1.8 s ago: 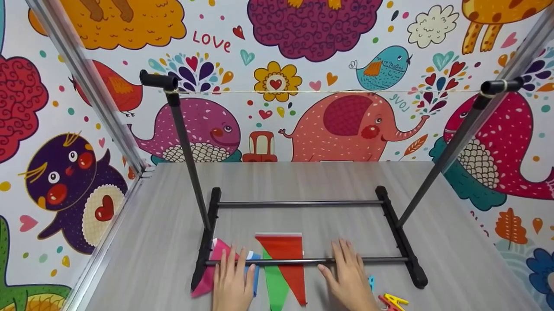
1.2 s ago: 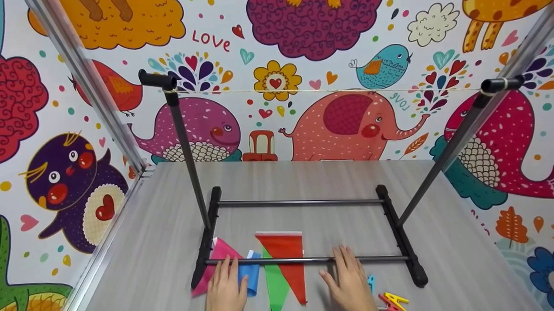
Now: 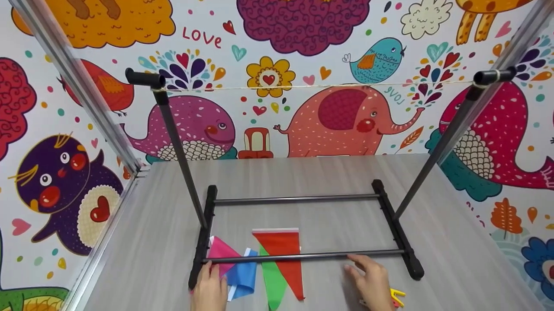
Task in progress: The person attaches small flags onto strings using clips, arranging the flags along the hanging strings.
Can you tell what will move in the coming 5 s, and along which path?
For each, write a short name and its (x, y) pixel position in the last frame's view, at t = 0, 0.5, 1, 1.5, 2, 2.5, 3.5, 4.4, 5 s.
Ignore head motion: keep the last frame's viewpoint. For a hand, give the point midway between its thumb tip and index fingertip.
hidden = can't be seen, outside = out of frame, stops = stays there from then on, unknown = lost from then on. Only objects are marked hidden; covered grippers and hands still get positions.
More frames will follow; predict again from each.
pink triangular flag: (221, 256) (221, 256) (221, 256) (221, 256) (221, 256) (225, 261) (228, 268) (229, 274) (232, 271)
blue triangular flag: (242, 276) (242, 276) (242, 276) (242, 276) (242, 276) (242, 276) (250, 282) (251, 285) (258, 276)
left hand: (222, 276) (224, 278) (223, 280) (223, 281) (224, 283) (224, 285) (232, 287) (220, 287) (224, 275)
right hand: (346, 265) (373, 270) (388, 279) (397, 288) (397, 295) (396, 298) (394, 304) stops

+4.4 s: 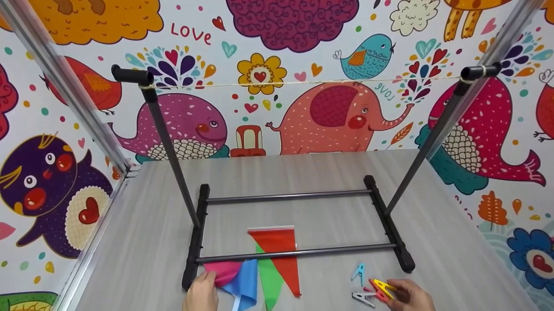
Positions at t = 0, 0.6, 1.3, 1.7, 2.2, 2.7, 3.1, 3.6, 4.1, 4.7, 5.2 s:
pink triangular flag: (222, 272) (226, 269) (227, 269) (225, 270) (228, 277) (228, 276) (228, 253) (226, 264) (226, 259) (232, 261) (234, 264)
yellow clothespin: (383, 287) (384, 287) (390, 288) (389, 285) (390, 283) (392, 283) (393, 282) (390, 276) (383, 271) (378, 268) (376, 265)
blue triangular flag: (245, 282) (253, 274) (260, 282) (264, 285) stops
left hand: (214, 286) (218, 274) (211, 274) (213, 274) (216, 270) (210, 269) (215, 257) (215, 255) (221, 262) stops
right hand: (387, 299) (388, 297) (392, 293) (392, 292) (391, 288) (393, 288) (396, 288) (393, 282) (386, 277) (381, 273) (379, 272)

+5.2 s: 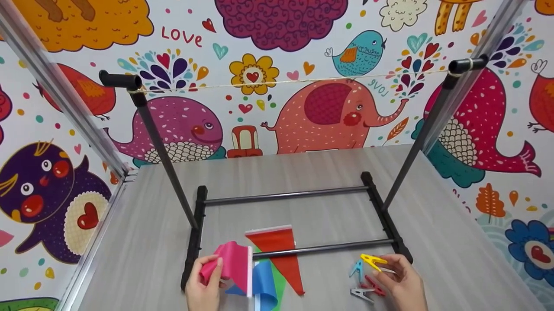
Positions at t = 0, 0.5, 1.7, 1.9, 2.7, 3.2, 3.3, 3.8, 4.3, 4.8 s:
pink triangular flag: (231, 264) (225, 266) (224, 266) (225, 265) (230, 259) (237, 275) (237, 272) (233, 269) (226, 263) (234, 273)
left hand: (220, 261) (217, 258) (220, 263) (219, 263) (224, 263) (228, 259) (227, 259) (223, 268) (230, 266) (229, 270)

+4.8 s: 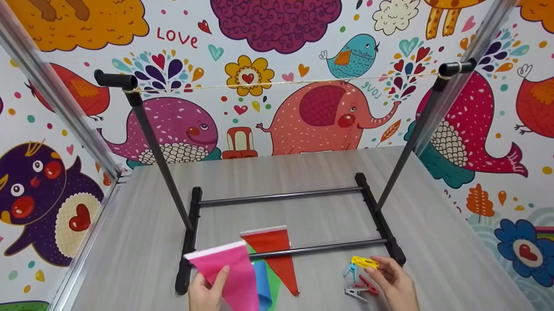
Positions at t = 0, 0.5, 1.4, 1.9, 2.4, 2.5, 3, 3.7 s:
pink triangular flag: (229, 274) (223, 274) (221, 269) (228, 266) (244, 251) (245, 248) (257, 233) (281, 207)
yellow clothespin: (364, 263) (365, 263) (362, 262) (364, 260) (369, 250) (374, 246) (370, 225) (377, 205)
left hand: (224, 270) (219, 278) (214, 265) (226, 259) (241, 245) (243, 243) (257, 232) (280, 201)
right hand: (369, 264) (368, 264) (366, 263) (368, 264) (373, 255) (375, 252) (372, 230) (382, 211)

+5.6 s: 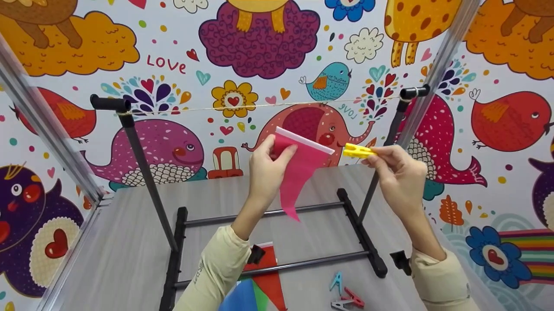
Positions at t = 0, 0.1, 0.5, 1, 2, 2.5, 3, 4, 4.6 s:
pink triangular flag: (299, 164) (299, 161) (302, 155) (306, 151) (311, 147) stops
yellow clothespin: (358, 151) (358, 146) (357, 123) (354, 105) (347, 99) (343, 96) (343, 93) (342, 95) (339, 97)
left hand: (292, 149) (292, 144) (292, 131) (297, 131) (299, 124) stops

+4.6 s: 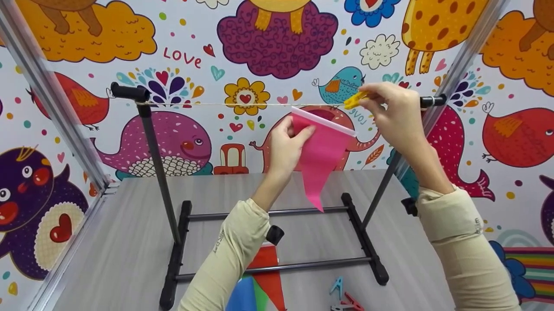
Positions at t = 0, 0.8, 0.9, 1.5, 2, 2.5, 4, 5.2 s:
pink triangular flag: (320, 148) (319, 144) (319, 142) (326, 139) (327, 138) (331, 139) (360, 134) (361, 112)
yellow clothespin: (356, 100) (355, 105) (355, 105) (356, 107) (356, 107) (356, 108) (385, 106) (384, 113)
left hand: (311, 126) (306, 124) (306, 122) (312, 120) (314, 119) (318, 118) (322, 133) (277, 159)
right hand: (359, 98) (358, 101) (358, 101) (359, 102) (358, 102) (358, 104) (384, 103) (359, 160)

